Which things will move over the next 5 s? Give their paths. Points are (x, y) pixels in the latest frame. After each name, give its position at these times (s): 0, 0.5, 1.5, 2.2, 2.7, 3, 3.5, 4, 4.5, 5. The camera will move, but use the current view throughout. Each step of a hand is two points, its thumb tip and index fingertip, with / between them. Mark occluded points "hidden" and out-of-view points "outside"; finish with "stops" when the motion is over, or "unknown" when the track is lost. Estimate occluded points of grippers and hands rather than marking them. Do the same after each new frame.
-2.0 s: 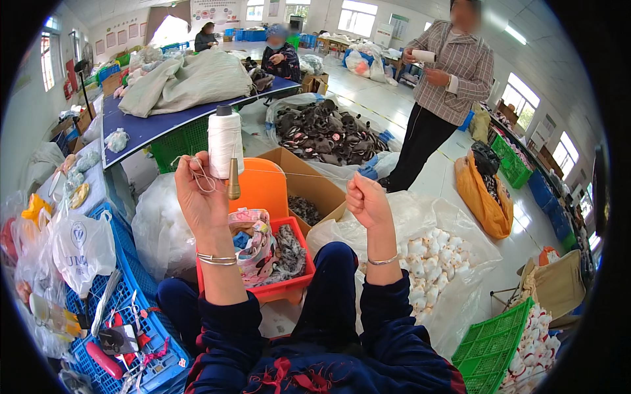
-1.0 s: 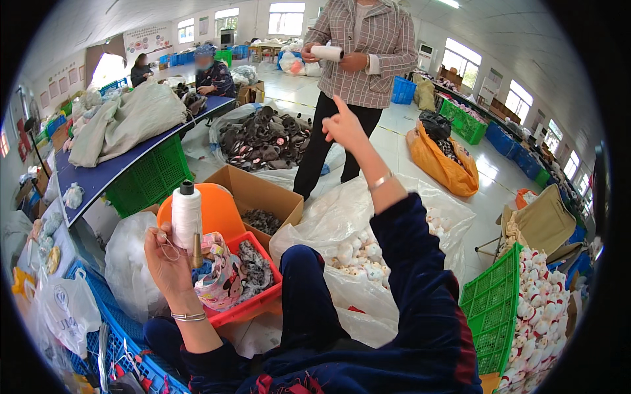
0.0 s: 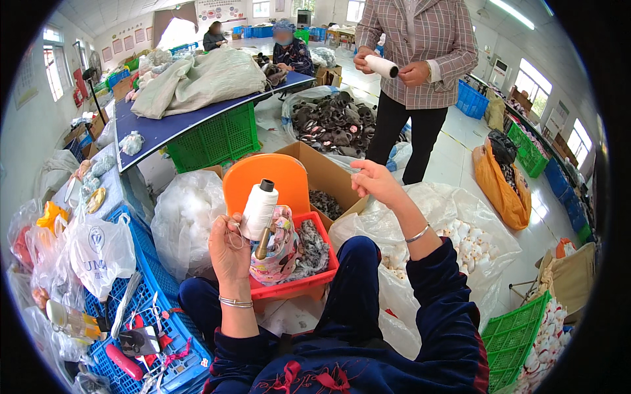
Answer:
white thread spool with black core: (259, 210) (272, 208) (207, 131) (262, 111) (233, 134) (228, 146) (225, 152) (237, 149) (240, 137) (259, 131)
small brass-handled awl: (263, 244) (272, 245) (214, 153) (265, 138) (236, 161) (232, 172) (228, 179) (239, 177) (244, 169) (262, 162)
needle with looped white thread: (234, 235) (244, 232) (191, 156) (239, 133) (213, 155) (208, 166) (205, 173) (216, 168) (219, 161) (238, 154)
left hand: (218, 220)/(226, 224) (228, 216)/(236, 222) (179, 144)/(184, 149) (226, 117)/(231, 120) (199, 141)/(204, 146) (196, 153)/(201, 156) (192, 159)/(197, 162) (204, 156)/(210, 161) (202, 150)/(207, 151) (221, 142)/(226, 142)
right hand: (353, 176)/(350, 167) (340, 178)/(330, 177) (347, 138)/(344, 143) (272, 148)/(267, 154) (324, 118)/(336, 98) (332, 96)/(341, 81) (319, 86)/(329, 81) (296, 117)/(294, 120) (282, 184)/(282, 193) (281, 150)/(281, 130)

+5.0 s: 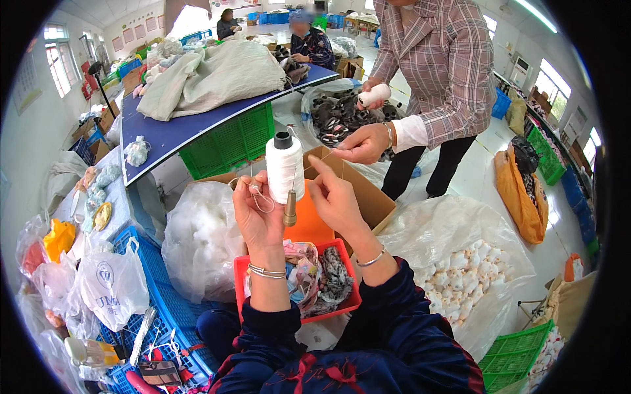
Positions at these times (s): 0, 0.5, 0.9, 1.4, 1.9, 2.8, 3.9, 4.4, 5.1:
white thread spool with black core: (285, 168) (301, 162) (317, 159) (324, 162) (334, 164) (305, 179) (309, 181) (323, 179) (385, 173)
small brass-handled awl: (290, 210) (305, 204) (319, 200) (324, 204) (331, 207) (304, 217) (308, 219) (319, 217) (374, 218)
needle with looped white thread: (260, 198) (276, 192) (289, 186) (296, 189) (304, 191) (277, 202) (281, 205) (294, 202) (364, 197)
left hand: (238, 182)/(244, 183) (253, 175)/(260, 176) (269, 169)/(276, 170) (277, 169)/(284, 171) (284, 171)/(291, 174) (260, 185)/(269, 195) (267, 184)/(274, 194) (276, 181)/(286, 189) (356, 172)/(366, 173)
right hand: (311, 186)/(311, 161) (397, 142)/(388, 133) (432, 163)/(455, 115) (480, 156)/(487, 126) (456, 169)/(477, 139) (365, 83)/(375, 66) (370, 90)/(378, 71) (377, 105)/(385, 89) (377, 200)/(380, 197)

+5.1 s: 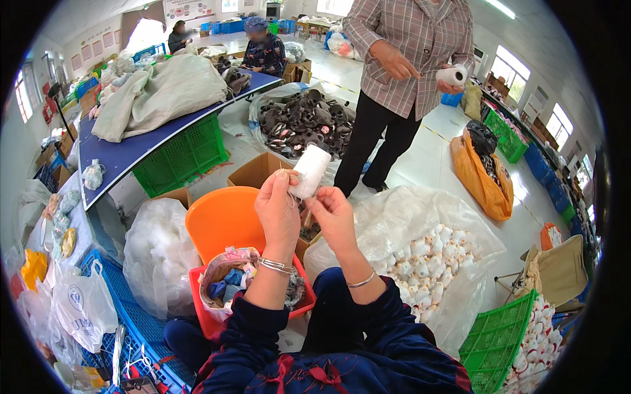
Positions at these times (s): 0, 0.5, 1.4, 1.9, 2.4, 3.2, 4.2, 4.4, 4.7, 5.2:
white thread spool with black core: (310, 171) (348, 184) (360, 197) (358, 200) (366, 195) (378, 195) (425, 186) (425, 187) (427, 185) (429, 181)
small brass-handled awl: (309, 217) (371, 210) (378, 206) (373, 210) hidden hidden hidden hidden hidden hidden
needle with looped white thread: (291, 197) (319, 202) hidden hidden hidden (309, 221) (289, 171) (290, 170) stops
left hand: (280, 174)/(290, 173) (315, 176)/(323, 186) (338, 205)/(334, 202) (337, 209)/(332, 210) (334, 219)/(332, 217) (306, 200)/(310, 214) (275, 148)/(281, 152) stops
right hand: (309, 199)/(312, 195) (374, 187)/(363, 183) (357, 199)/(360, 186) (352, 203)/(358, 187) (371, 190)/(368, 186) (397, 189)/(373, 179) (441, 183)/(423, 174) (442, 183)/(423, 175) (444, 183)/(424, 172) (445, 179)/(428, 169)

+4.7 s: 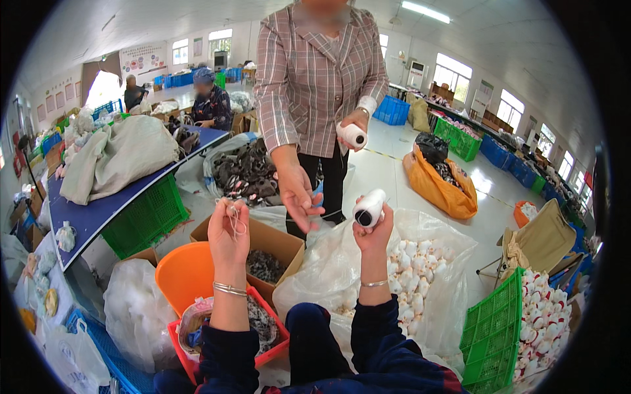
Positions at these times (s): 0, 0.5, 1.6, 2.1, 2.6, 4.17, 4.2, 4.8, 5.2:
white thread spool with black core: (369, 209) (370, 205) (364, 202) (366, 201) (366, 198) (389, 207) (391, 207) (374, 211) (366, 210)
needle with looped white thread: (235, 220) (237, 220) (235, 228) (236, 229) (237, 229) hidden hidden (330, 189) (323, 194)
left hand: (220, 203)/(225, 205) (221, 204)/(226, 206) (220, 212)/(225, 218) (222, 214)/(227, 219) (222, 215)/(227, 219) (347, 113)/(349, 123) (344, 115)/(348, 125) (323, 177)/(328, 184) (314, 181)/(321, 187)
right hand: (384, 203)/(363, 198) (385, 199)/(366, 195) (380, 196)/(360, 189) (381, 195)/(361, 188) (382, 193)/(362, 185) (408, 202)/(389, 193) (406, 201)/(387, 193) (392, 204)/(373, 193) (386, 201)/(363, 191)

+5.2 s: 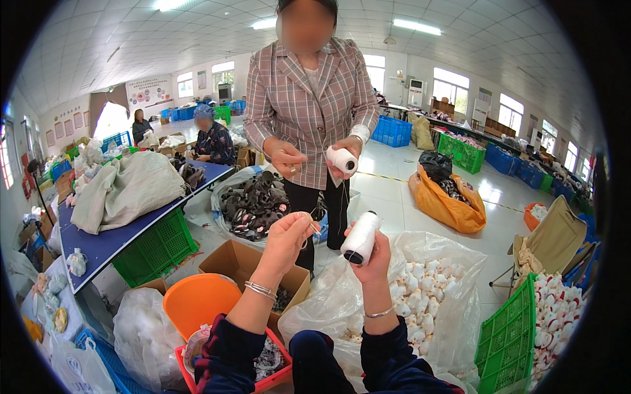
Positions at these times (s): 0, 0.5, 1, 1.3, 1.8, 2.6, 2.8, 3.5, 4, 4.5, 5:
white thread spool with black core: (360, 238) (352, 238) (346, 239) (344, 240) (305, 250) (208, 263) (196, 270) (175, 281) (173, 285) (173, 287) (169, 291)
needle with looped white thread: (314, 228) (312, 239) (310, 244) (307, 254) (273, 276) (222, 283) (220, 293) (192, 308) (195, 319) (192, 319) (168, 321)
left hand: (305, 216)/(311, 221) (303, 225)/(308, 236) (301, 230)/(307, 238) (301, 237)/(304, 251) (261, 259)/(268, 270) (223, 283)/(224, 280) (223, 294)/(221, 288) (194, 308)/(196, 306) (202, 320)/(203, 319) (198, 320)/(201, 320) (155, 312)/(163, 318)
right hand: (379, 228)/(356, 221) (372, 228)/(348, 221) (364, 230)/(341, 223) (360, 231)/(339, 225) (319, 245)/(307, 238) (230, 276)/(232, 283) (217, 279)/(220, 284) (203, 288)/(207, 290) (201, 292)/(205, 291) (203, 291)/(210, 295) (209, 317)/(210, 319)

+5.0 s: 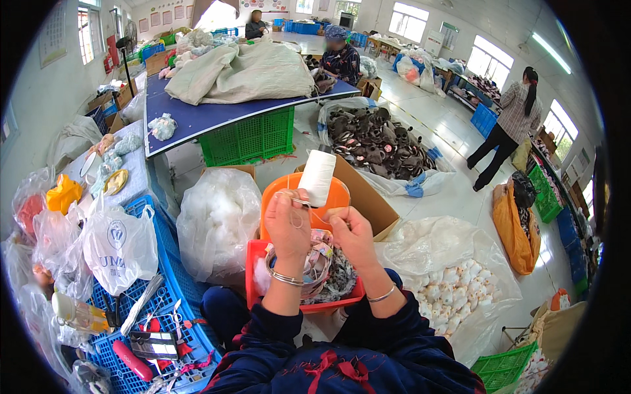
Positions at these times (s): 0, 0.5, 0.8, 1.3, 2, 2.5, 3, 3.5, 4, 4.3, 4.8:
white thread spool with black core: (317, 178) (328, 174) (282, 147) (318, 126) (240, 129) (238, 132) (242, 134) (242, 136) (251, 170) (246, 179) (266, 201)
needle with looped white thread: (297, 210) (290, 207) (254, 182) (284, 156) (217, 159) (214, 157) (220, 159) (220, 161) (223, 198) (218, 209) (242, 236)
left hand: (285, 195)/(293, 205) (270, 187)/(277, 189) (237, 166)/(241, 166) (269, 135)/(275, 139) (201, 144)/(207, 148) (199, 145)/(206, 150) (205, 145)/(211, 146) (206, 146)/(212, 150) (209, 179)/(216, 183) (202, 189)/(211, 195) (223, 219)/(233, 223)
right hand: (332, 220)/(332, 223) (335, 197)/(333, 204) (381, 179)/(382, 187) (318, 167)/(319, 172) (402, 159)/(403, 165) (410, 158)/(410, 163) unknown

